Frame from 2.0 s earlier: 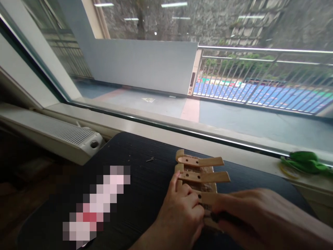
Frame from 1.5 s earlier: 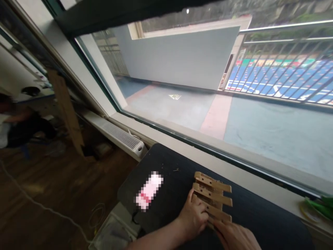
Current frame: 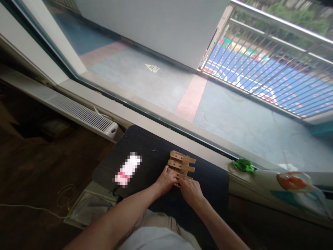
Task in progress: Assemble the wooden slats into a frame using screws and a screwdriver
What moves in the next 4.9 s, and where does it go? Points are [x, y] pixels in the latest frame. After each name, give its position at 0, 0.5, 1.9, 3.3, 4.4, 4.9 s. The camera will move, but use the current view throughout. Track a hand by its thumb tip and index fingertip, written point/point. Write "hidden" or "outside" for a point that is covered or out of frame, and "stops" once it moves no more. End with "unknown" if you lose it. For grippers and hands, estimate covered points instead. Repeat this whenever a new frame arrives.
left hand: [175, 183]/[176, 182] [175, 183]/[177, 181] [174, 181]/[178, 180] [166, 178]/[168, 177] stops

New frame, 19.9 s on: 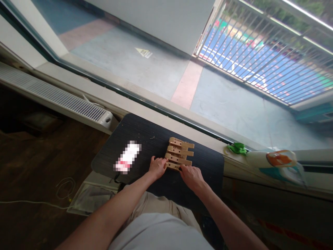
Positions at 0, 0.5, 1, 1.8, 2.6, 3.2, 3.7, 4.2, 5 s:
left hand: [165, 163]/[168, 162] [165, 163]/[168, 162] [165, 164]/[168, 162] [166, 163]/[168, 162] [173, 176]/[175, 171] [171, 172]/[174, 166] stops

